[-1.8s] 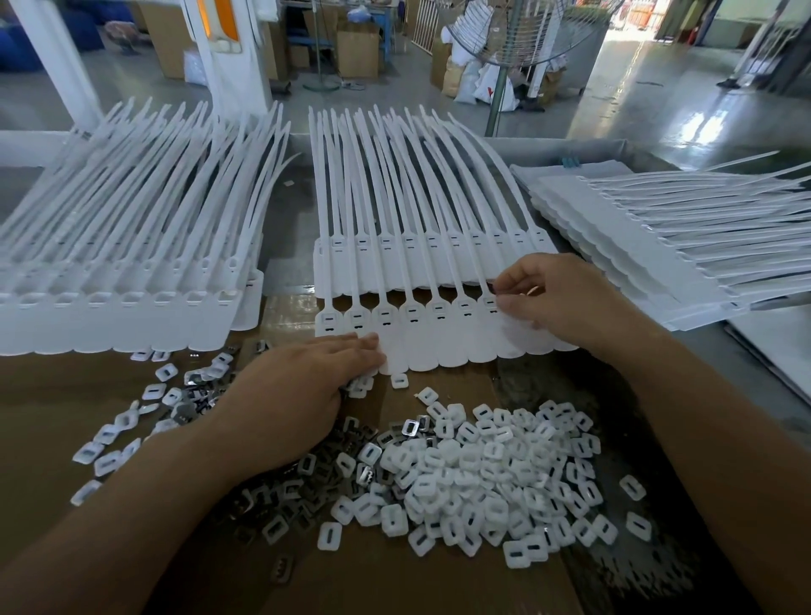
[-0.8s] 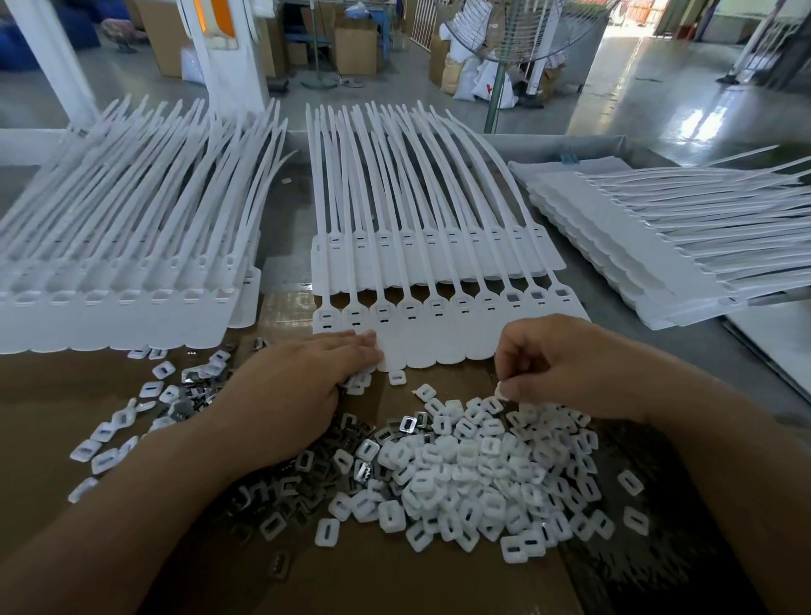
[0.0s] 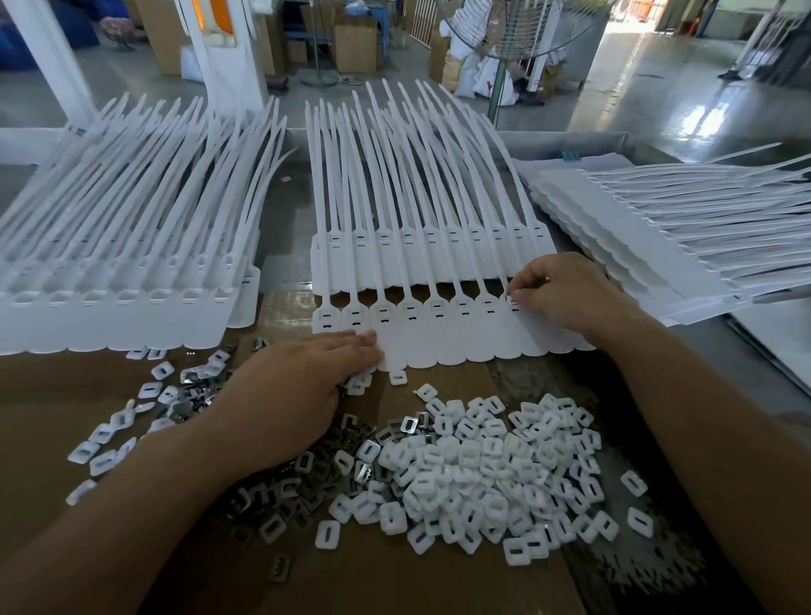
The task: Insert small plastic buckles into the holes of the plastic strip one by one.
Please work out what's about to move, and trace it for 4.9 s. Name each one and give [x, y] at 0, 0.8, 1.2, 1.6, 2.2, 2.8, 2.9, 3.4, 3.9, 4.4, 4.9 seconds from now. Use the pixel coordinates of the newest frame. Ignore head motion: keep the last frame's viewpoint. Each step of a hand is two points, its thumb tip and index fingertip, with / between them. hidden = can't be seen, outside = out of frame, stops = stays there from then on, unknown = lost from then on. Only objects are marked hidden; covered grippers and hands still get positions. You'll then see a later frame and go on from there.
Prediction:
small white plastic buckle: hidden hidden hidden hidden hidden hidden hidden [501, 376] [539, 286] [538, 296] [539, 298]
right hand: [512, 287]/[505, 293] [507, 295]/[505, 290] [510, 304]/[509, 292] [510, 297]/[506, 292] [507, 294]/[503, 290] [508, 411]/[504, 401] [495, 409]/[490, 398] [488, 372]/[487, 376] [537, 277]/[533, 280] [542, 285]/[535, 288] [529, 296]/[535, 287]

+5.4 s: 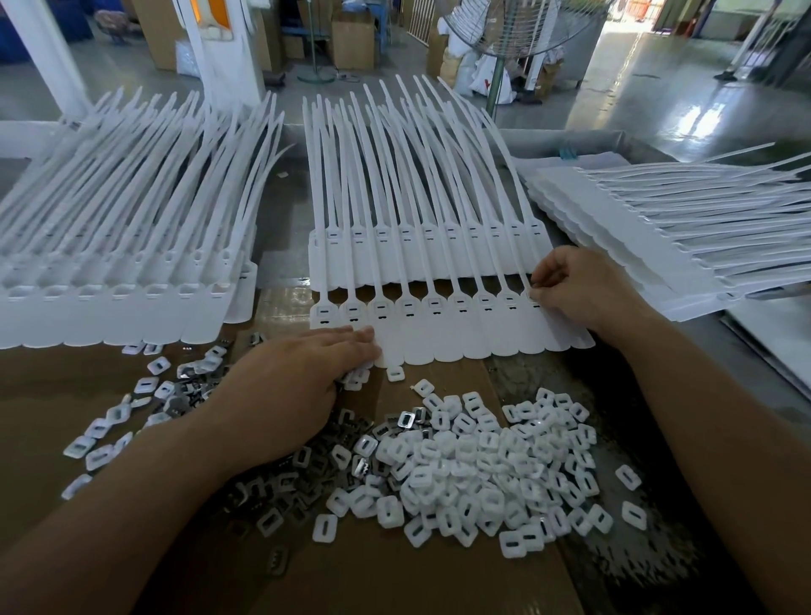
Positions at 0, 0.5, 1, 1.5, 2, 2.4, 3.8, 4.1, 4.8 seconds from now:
small white plastic buckle: hidden hidden [523, 411] [557, 307] [558, 284] [557, 291] [558, 290] [558, 284] [558, 284]
left hand: [333, 364]/[394, 326] [336, 358]/[400, 321] [334, 360]/[397, 321] [335, 359]/[399, 320] [331, 363]/[396, 324] [333, 362]/[399, 321] [329, 357]/[393, 317] [349, 339]/[347, 293] [340, 369]/[331, 292]
right hand: [523, 290]/[531, 281] [530, 371]/[527, 359] [508, 416]/[515, 414] [545, 308]/[548, 302] [561, 267]/[546, 266] [556, 281]/[544, 279] [555, 276]/[547, 271] [548, 289]/[552, 271] [558, 344]/[548, 291]

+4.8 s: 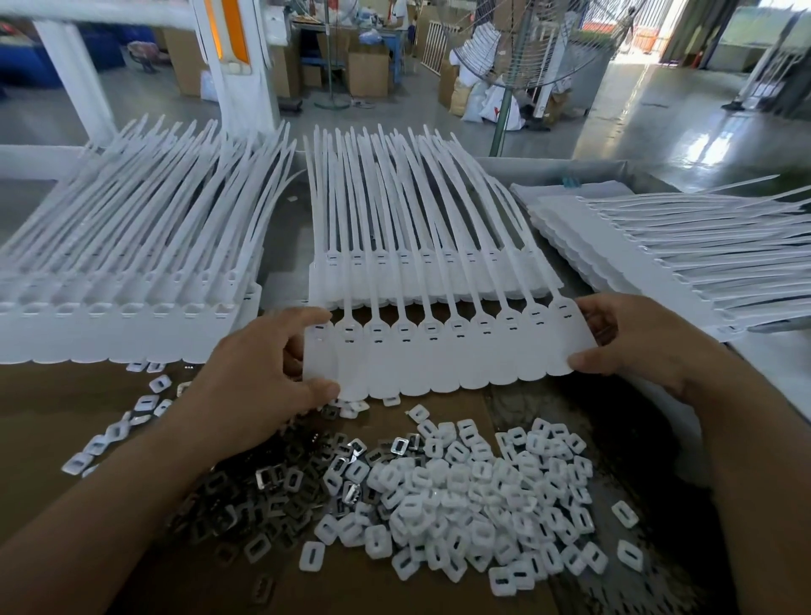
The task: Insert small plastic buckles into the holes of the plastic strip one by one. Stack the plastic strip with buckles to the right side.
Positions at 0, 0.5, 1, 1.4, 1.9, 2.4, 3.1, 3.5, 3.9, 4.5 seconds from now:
white plastic strip of seal ties: [445, 342] [453, 291] [457, 259] [440, 271] stops
white plastic strip of seal ties: [109, 317] [109, 317] [109, 317] [109, 317] [109, 317] [79, 329] [80, 348] [67, 352] [137, 304] [447, 324]
left hand: [341, 387]/[336, 311] [327, 347]/[335, 295] [330, 276]/[335, 239] [317, 282]/[324, 266] [265, 342]/[232, 288] [187, 261]/[191, 279] [281, 301]/[281, 266] [292, 303]/[300, 264] [312, 295]/[304, 237] [317, 381]/[349, 329]
right hand: [562, 368]/[552, 314] [564, 324]/[582, 281] [554, 282]/[586, 259] [560, 277]/[557, 268] [561, 288]/[561, 274] [584, 281]/[579, 268] [284, 261]/[259, 323] [269, 267]/[251, 308] [322, 263]/[299, 246] [562, 327]/[544, 323]

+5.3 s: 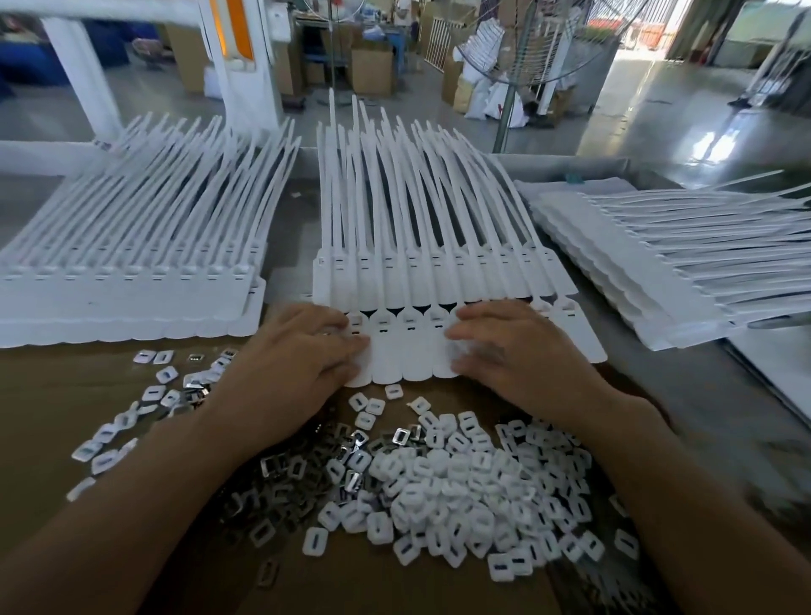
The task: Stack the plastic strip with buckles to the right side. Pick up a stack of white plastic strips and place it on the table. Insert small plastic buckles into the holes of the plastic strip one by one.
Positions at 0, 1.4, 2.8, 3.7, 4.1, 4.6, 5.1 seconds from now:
white plastic strip of seal ties: [450, 327] [462, 338] stops
small metal clip: hidden [399, 402] [338, 331] stops
left hand: [354, 361]/[371, 334] [361, 364]/[396, 346] [355, 373]/[377, 365] [355, 365]/[381, 360] [348, 368]/[378, 362] [350, 371]/[381, 360] [351, 367]/[384, 356]
right hand: [445, 355]/[433, 322] [387, 406]/[407, 415] [334, 328]/[333, 320] [417, 419]/[407, 419] [425, 416]/[415, 417] [420, 424]/[407, 426] [419, 426]/[419, 421]

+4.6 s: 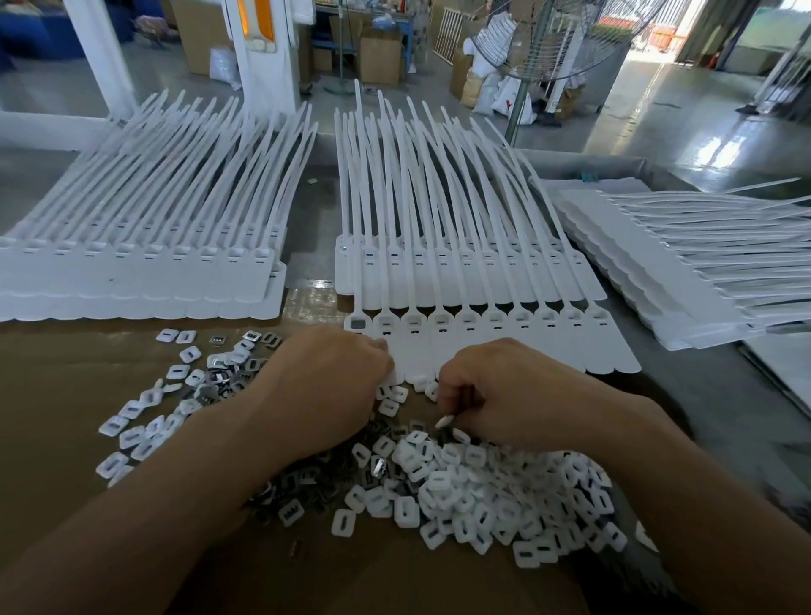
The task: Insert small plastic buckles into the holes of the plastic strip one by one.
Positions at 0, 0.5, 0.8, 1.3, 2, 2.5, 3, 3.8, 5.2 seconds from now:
small metal clip: hidden [445, 427] [422, 350] [382, 321] stops
small metal clip: hidden hidden hidden hidden hidden hidden hidden [446, 409] [421, 311]
right hand: [440, 415]/[426, 417] [438, 417]/[441, 413] [415, 355]/[409, 354] [379, 314]/[368, 316] [379, 317]/[376, 311] [415, 409]/[402, 407] [426, 426]/[415, 426] [444, 412]/[414, 409] [420, 303]/[415, 306]

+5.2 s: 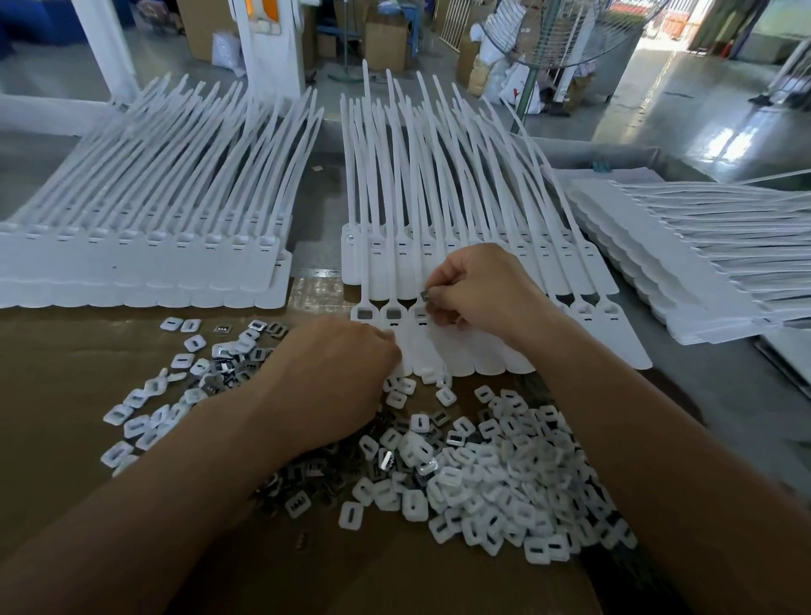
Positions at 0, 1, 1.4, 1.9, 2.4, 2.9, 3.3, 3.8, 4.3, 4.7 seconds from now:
small metal clip: [428, 302] [421, 318] stops
small metal clip: hidden hidden hidden [441, 377] [463, 317] [447, 313] stops
right hand: [427, 294]/[422, 297] [414, 308]/[415, 307] [412, 400]/[416, 393] [428, 372]/[441, 376] [453, 326]/[455, 311] [441, 302]/[436, 306] [436, 309]/[445, 305] [419, 391]/[424, 389] [411, 425]/[399, 424] [419, 419]/[416, 421]

